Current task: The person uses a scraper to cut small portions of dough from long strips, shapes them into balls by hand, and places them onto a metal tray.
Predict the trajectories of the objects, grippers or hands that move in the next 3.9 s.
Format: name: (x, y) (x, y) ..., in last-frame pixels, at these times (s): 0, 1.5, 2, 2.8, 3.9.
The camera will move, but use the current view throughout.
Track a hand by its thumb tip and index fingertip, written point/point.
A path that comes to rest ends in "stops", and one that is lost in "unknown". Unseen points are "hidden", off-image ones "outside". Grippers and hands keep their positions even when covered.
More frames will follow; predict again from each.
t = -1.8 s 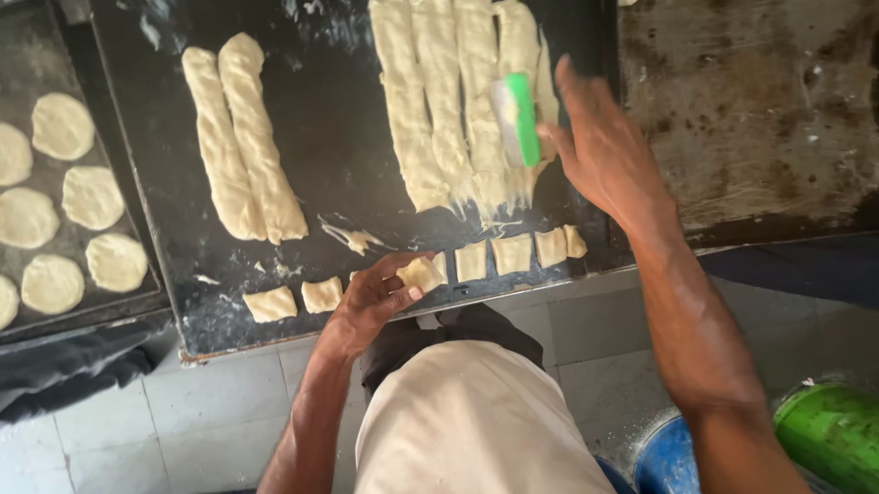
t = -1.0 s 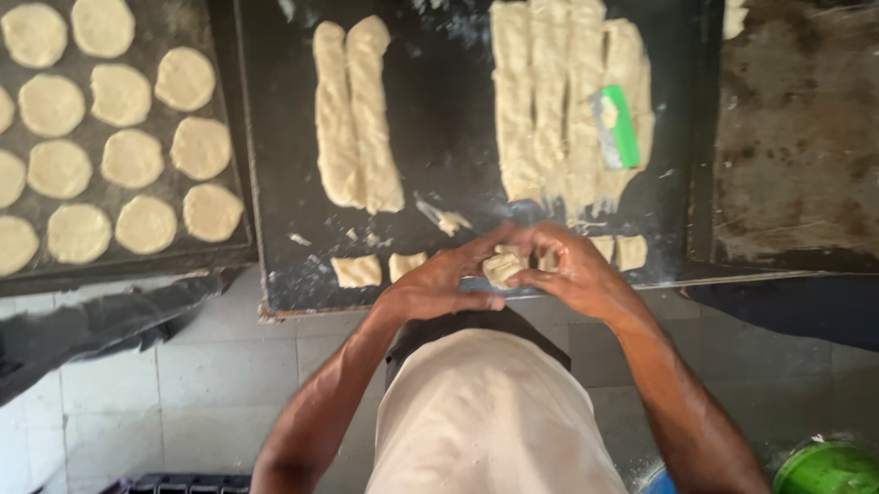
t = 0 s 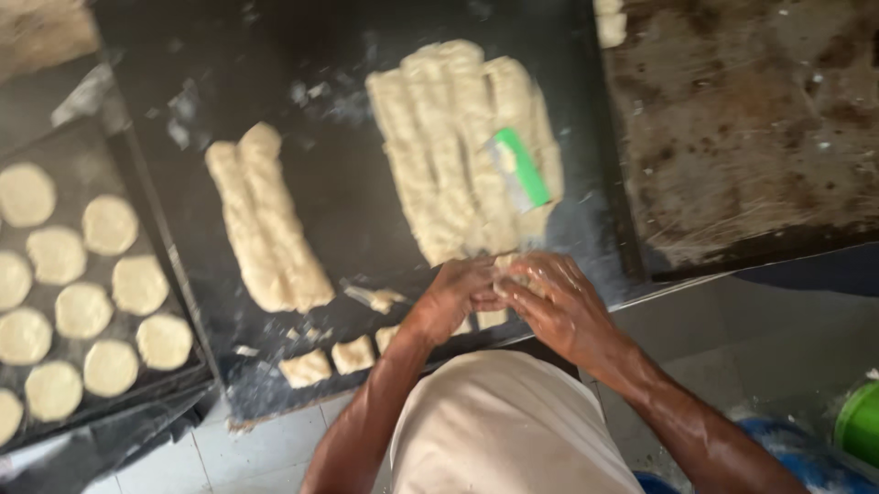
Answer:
square dough piece: hidden (417, 250) (392, 227) (417, 334) (527, 252)
square dough piece: hidden (515, 260) (459, 258) (361, 254) (361, 254)
left hand: (489, 264)/(509, 261) (385, 254)/(419, 255) (391, 234)/(377, 217) (414, 337)/(429, 309) (515, 259)/(532, 250)
right hand: (512, 304)/(497, 284) (519, 286)/(508, 268) (430, 301)/(404, 286) (435, 353)/(420, 343) (530, 280)/(526, 261)

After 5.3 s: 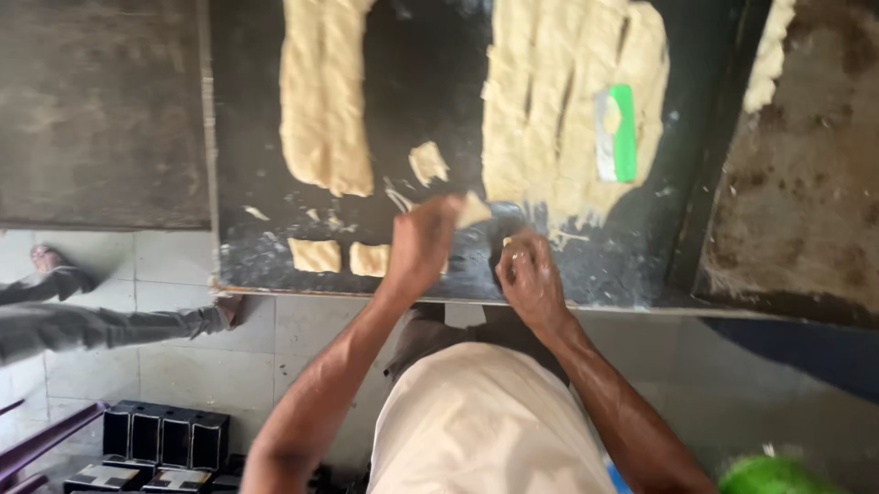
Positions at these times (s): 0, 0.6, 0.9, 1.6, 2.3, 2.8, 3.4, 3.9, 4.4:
square dough piece: (418, 254) (418, 254) (418, 254) (418, 254) (418, 254) (418, 254) (370, 250) (447, 268) (453, 269)
square dough piece: (471, 210) (464, 183) (483, 271) (513, 278) (676, 193) (746, 97) stops
square dough piece: (511, 247) (539, 282) (437, 181) (437, 181) (437, 181) (437, 181) hidden hidden hidden
left hand: (452, 201)/(459, 193) (473, 190)/(470, 167) (473, 278)/(499, 232) (507, 298)/(526, 250) (590, 220)/(626, 177) (387, 265)/(379, 249) (374, 263)/(370, 230) (432, 295)/(451, 234) (438, 301)/(463, 280)
right hand: (498, 255)/(505, 247) (541, 287)/(536, 270) (499, 277)/(517, 236) (532, 280)/(529, 262) (681, 187)/(665, 182) (720, 150)/(799, 72) (408, 206)/(410, 187) (463, 276)/(465, 241) (478, 292)/(491, 246)

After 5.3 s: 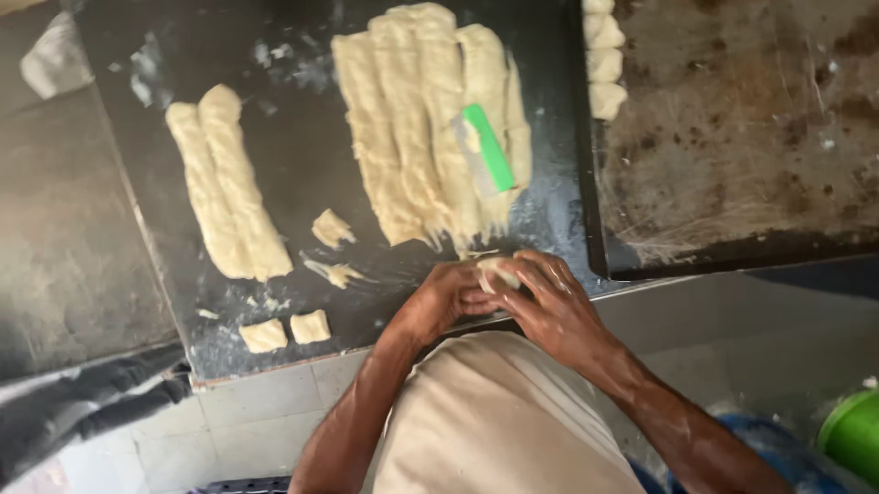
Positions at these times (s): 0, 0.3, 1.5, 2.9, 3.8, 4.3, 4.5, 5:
square dough piece: (310, 327) (310, 327) (339, 339) (323, 381) (420, 289) (512, 274) (560, 259) (632, 165)
square dough piece: (497, 273) (544, 251) (626, 148) stops
left hand: (483, 280)/(502, 268) (502, 285)/(526, 246) (345, 341)/(352, 317) (354, 378)/(342, 325) (440, 287)/(432, 264) (500, 263)/(520, 260) (539, 286)/(564, 263) (318, 288)/(323, 272)
right hand: (502, 305)/(489, 278) (566, 242)/(553, 233) (442, 230)/(432, 213) (359, 356)/(345, 340) (499, 316)/(484, 324) (536, 293)/(520, 273) (561, 273)/(557, 249) (627, 211)/(697, 132)

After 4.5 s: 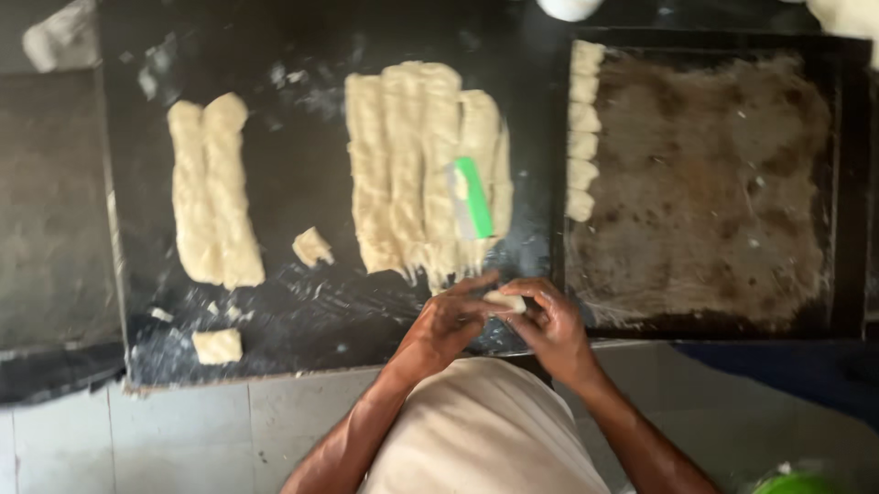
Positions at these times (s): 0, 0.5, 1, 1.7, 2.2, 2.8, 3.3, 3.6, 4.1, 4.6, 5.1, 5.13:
long dough strip: (369, 174) (369, 174) (369, 174) (369, 174) (369, 174) (369, 174) (369, 174) (369, 174) (369, 174) (359, 171) (427, 301) (427, 317)
square dough piece: (217, 346) (217, 346) (226, 328) (299, 342) (298, 360) (352, 304) (459, 303) (589, 256) hidden hidden hidden hidden
square dough piece: (504, 302) (579, 224) (579, 224) (579, 224) (579, 224) (579, 224) (579, 224) (579, 224) hidden hidden hidden hidden
left hand: (482, 324)/(508, 306) (260, 299)/(267, 283) (240, 340)/(246, 321) (303, 339)/(323, 313) (301, 353)/(329, 335) (353, 317)/(356, 294) (446, 310)/(468, 289) (486, 285)/(515, 238) (300, 328)/(311, 313) (268, 415)/(274, 391) (398, 275)/(407, 232) (385, 284)/(389, 243)
right hand: (506, 314)/(505, 290) (572, 264)/(642, 201) (374, 252)/(360, 228) (294, 349)/(289, 309) (304, 375)/(291, 367) (352, 360)/(362, 332) (457, 335)/(451, 320) (602, 261)/(607, 251) (504, 199)/(517, 167) (350, 150)/(360, 102) (451, 346)/(437, 259) (463, 355)/(441, 290)

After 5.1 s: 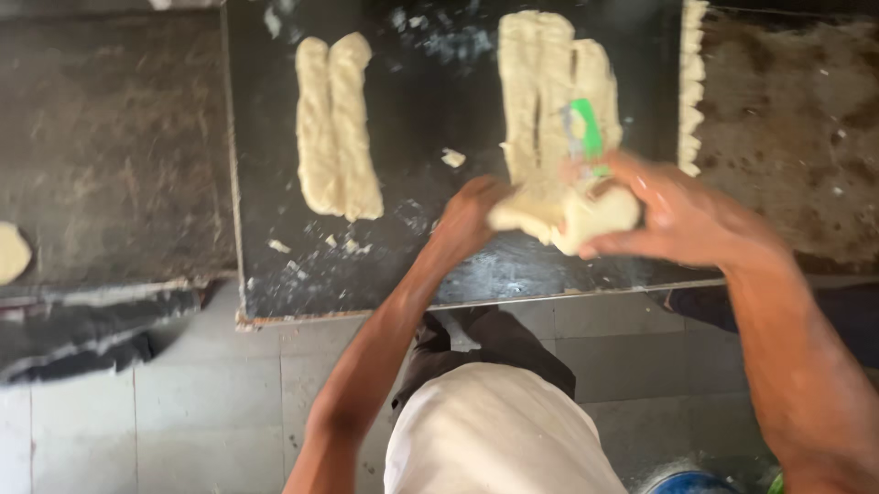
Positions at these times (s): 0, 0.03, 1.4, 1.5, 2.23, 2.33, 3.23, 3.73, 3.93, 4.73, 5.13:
green-handled dough scraper: (584, 136) (584, 136) (584, 136) (584, 136) (584, 136) (584, 136) (272, 243) (387, 234) (449, 222) (586, 205) (573, 180)
long dough strip: (563, 220) (566, 232) (474, 261) (475, 250) (423, 267) (416, 268) (411, 288) (411, 288) (411, 288) hidden hidden
small dough piece: hidden hidden hidden hidden hidden hidden (300, 284) (271, 256) (288, 271) (382, 249) (414, 275)
left hand: (498, 224)/(518, 177) (485, 232)/(501, 186) (377, 290)/(369, 245) (372, 282)/(358, 229) (286, 310)/(276, 256) (284, 307)/(279, 259) (287, 310)/(267, 267) (249, 266)/(253, 240) (276, 284)/(279, 259) (391, 251)/(391, 226) (415, 274)/(417, 251)
right hand: (596, 252)/(581, 176) (609, 259)/(589, 200) (457, 306)/(493, 239) (417, 306)/(453, 235) (315, 287)/(306, 248) (433, 195)/(441, 181) (291, 246)/(289, 219) (396, 242)/(405, 216) (442, 233)/(453, 208) (567, 222)/(586, 196) (572, 191)/(585, 180)

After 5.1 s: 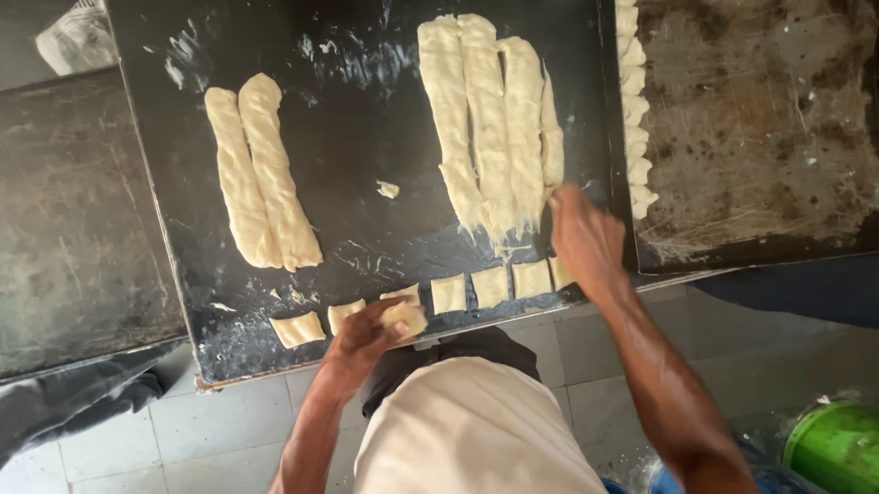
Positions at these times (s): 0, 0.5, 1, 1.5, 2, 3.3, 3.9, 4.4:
green-handled dough scraper: (548, 204) (526, 174) stops
small dough piece: (404, 318) (411, 286) (447, 302) (409, 310) (430, 258) (630, 230) stops
square dough piece: (532, 279) (532, 279) (532, 279) (532, 279) hidden (483, 239) (387, 196) (407, 291)
square dough piece: (562, 272) (562, 272) (562, 272) (562, 272) hidden (537, 259) (391, 236) (359, 229)
left hand: (403, 325)/(403, 294) (408, 296)/(416, 271) (431, 326)/(438, 276) (381, 341)/(384, 313) (424, 283)/(422, 270) (464, 246)/(473, 234) (387, 201)/(375, 186) (407, 303)/(408, 262)
right hand: (552, 206)/(564, 191) (592, 298)/(586, 279) (435, 309)/(439, 292) (414, 329)/(410, 285) (456, 312)/(445, 273) (523, 282)/(533, 274) (417, 250)/(405, 238) (414, 287)/(409, 269)

